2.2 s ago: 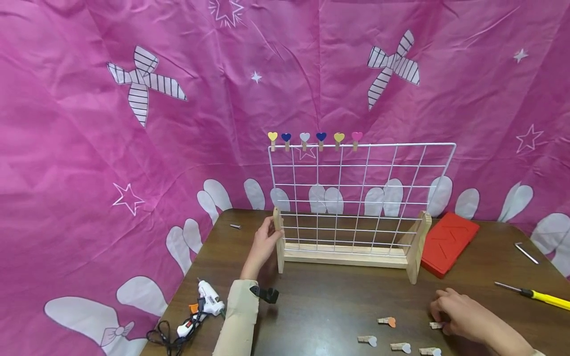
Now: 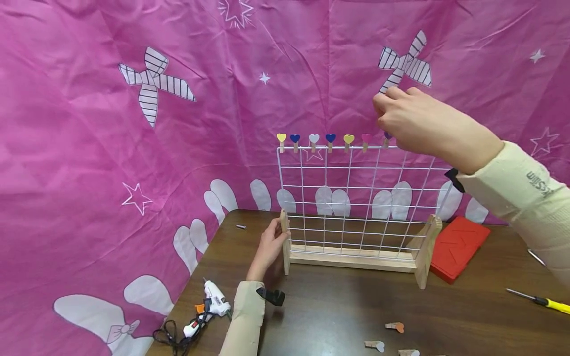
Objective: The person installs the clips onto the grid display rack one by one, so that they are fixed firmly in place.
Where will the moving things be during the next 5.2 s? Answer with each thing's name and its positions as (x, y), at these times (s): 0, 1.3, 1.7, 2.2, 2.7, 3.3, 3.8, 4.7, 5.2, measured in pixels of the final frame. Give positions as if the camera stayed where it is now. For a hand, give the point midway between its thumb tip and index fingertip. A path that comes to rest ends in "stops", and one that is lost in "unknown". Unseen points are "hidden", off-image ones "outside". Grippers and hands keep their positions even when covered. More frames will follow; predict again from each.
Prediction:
orange heart clip: (395, 326) (395, 326) (395, 326) (395, 326) (395, 327) (393, 326) (389, 327) (404, 224) (408, 152)
right hand: (390, 130) (413, 209) (412, 274) (406, 329) (404, 334) (400, 335) (392, 332) (402, 222) (415, 149)

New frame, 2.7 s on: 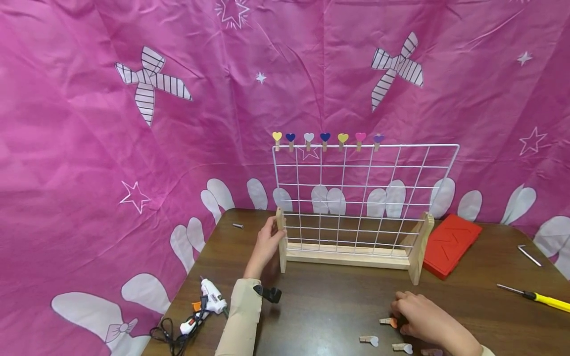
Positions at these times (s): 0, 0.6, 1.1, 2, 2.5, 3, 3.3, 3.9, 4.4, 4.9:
orange heart clip: (388, 321) (386, 321) (382, 322) (396, 221) (400, 151) (393, 140) stops
right hand: (397, 329) (393, 329) (386, 326) (395, 219) (406, 148) (395, 137) (395, 137) (411, 189) (409, 252) (420, 325)

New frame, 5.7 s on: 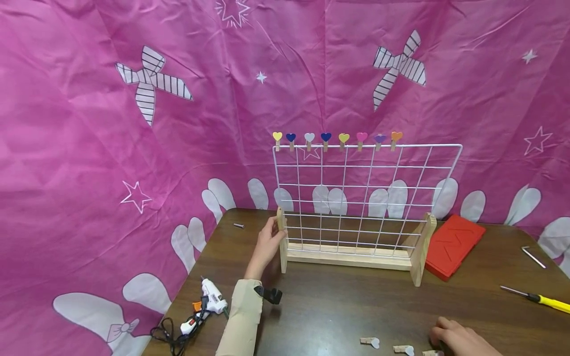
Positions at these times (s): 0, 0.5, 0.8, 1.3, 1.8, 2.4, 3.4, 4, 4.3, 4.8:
white heart clip: (432, 353) (434, 340) (430, 307) (414, 243) (421, 159) (409, 139) stops
right hand: outside (439, 347) (429, 310) (415, 243) (427, 157) (413, 133) (427, 175) (405, 283) (400, 340) (403, 351)

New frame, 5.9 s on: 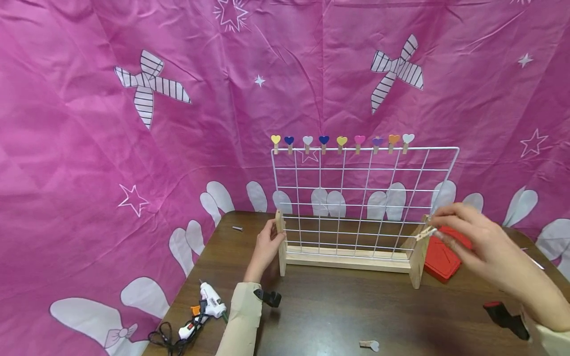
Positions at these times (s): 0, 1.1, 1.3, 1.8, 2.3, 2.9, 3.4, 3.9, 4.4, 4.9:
white heart clip: (426, 233) (421, 145) stops
white heart clip: (370, 345) (370, 345) (370, 345) (370, 345) (370, 345) (370, 345) (367, 347) (364, 349) (371, 347) (414, 245)
right hand: (431, 235) (424, 141) (423, 141) (435, 165) (419, 228) (376, 333) (371, 355) outside (369, 345) (415, 243)

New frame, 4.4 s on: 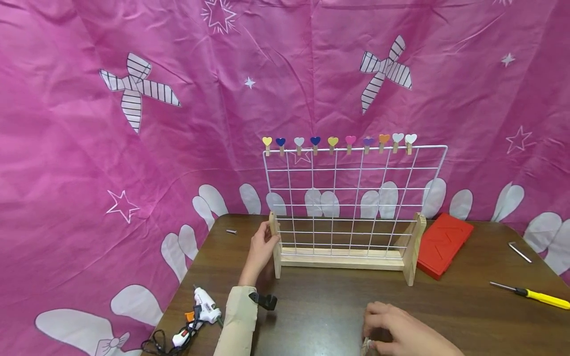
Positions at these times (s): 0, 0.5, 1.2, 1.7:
white heart clip: (367, 346) (407, 243) (433, 140) (431, 140)
right hand: (365, 345) (407, 241) (438, 139) (431, 139)

